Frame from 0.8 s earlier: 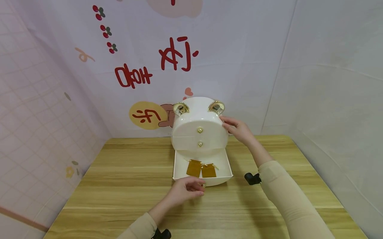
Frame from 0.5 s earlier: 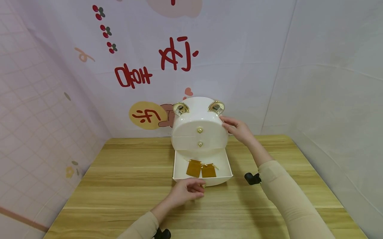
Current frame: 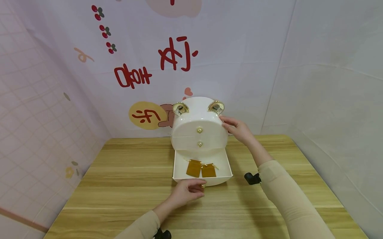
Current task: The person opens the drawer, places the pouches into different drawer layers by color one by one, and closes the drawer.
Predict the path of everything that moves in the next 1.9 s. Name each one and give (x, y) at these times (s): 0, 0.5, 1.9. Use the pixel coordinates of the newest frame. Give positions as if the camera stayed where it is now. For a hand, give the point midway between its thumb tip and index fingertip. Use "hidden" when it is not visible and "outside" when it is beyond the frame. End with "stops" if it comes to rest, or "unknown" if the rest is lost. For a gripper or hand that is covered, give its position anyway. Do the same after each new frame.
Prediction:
white drawer with gold knob: (203, 174) (201, 169) (201, 156)
left hand: (206, 190) (203, 182) (203, 165)

